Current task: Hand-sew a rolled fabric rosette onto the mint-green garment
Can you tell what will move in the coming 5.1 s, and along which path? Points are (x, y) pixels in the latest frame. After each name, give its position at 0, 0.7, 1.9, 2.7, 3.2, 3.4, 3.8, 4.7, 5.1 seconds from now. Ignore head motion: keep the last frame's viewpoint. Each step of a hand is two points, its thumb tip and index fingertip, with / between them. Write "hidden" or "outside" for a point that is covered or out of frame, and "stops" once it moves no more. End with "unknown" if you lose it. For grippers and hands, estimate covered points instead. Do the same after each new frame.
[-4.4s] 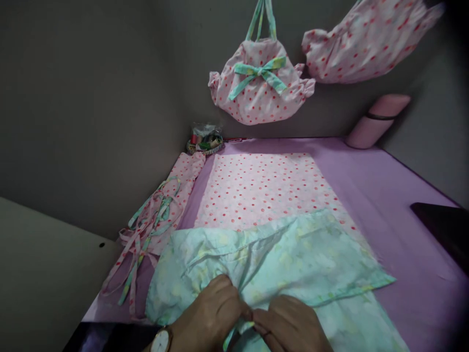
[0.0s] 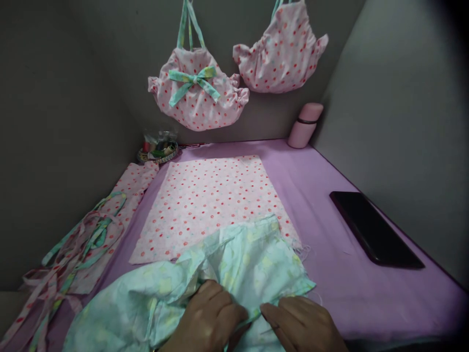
mint-green garment: (202, 286) (204, 281) (212, 276) (213, 276) (207, 278) (204, 281) stops
left hand: (243, 315)/(243, 319) (246, 314)/(245, 324) (262, 321)/(262, 309) (260, 316)/(258, 308) (257, 322)/(259, 318) (256, 320)/(258, 318) (258, 313)/(261, 308) (262, 315)/(260, 315) (262, 341)/(263, 325)
right hand: (275, 312)/(265, 316) (290, 310)/(277, 297) unknown

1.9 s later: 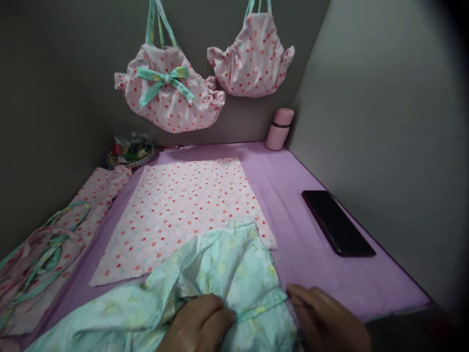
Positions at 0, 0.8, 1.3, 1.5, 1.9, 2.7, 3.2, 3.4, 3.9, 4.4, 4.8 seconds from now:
mint-green garment: (183, 291) (186, 290) (177, 294) (175, 297) (176, 296) (177, 295) (177, 297) (178, 296) (179, 294) stops
left hand: (232, 335)/(236, 319) (231, 329)/(232, 318) (228, 336)/(232, 329) (227, 335)/(231, 330) (231, 325)/(236, 318) (235, 325)/(235, 325) outside/(237, 335) unknown

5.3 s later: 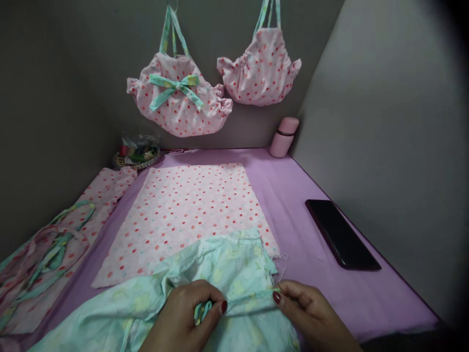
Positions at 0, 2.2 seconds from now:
right hand: (273, 291)/(276, 314) (174, 159)/(175, 156)

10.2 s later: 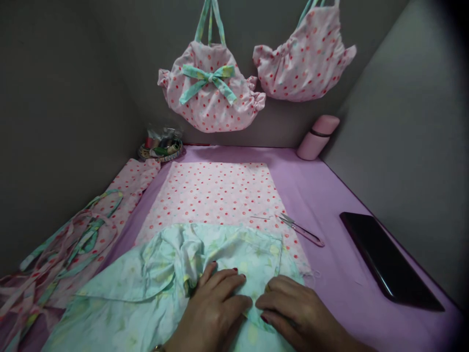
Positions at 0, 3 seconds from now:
left hand: (241, 304)/(253, 304) (265, 323)/(271, 307)
right hand: (265, 309)/(257, 314) (266, 301)/(271, 320)

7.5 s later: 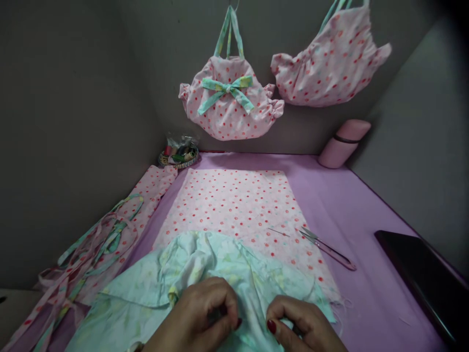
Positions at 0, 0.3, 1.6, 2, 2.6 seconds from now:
mint-green garment: (205, 295) (199, 299) (202, 305) (201, 309) (205, 311)
left hand: (236, 315)/(235, 331) (246, 320)/(251, 295) (254, 317)/(259, 320) outside outside
right hand: (267, 317)/(274, 338) (266, 305)/(272, 324) (292, 336)/(287, 330) (311, 304)/(287, 283) (324, 279)/(307, 265)

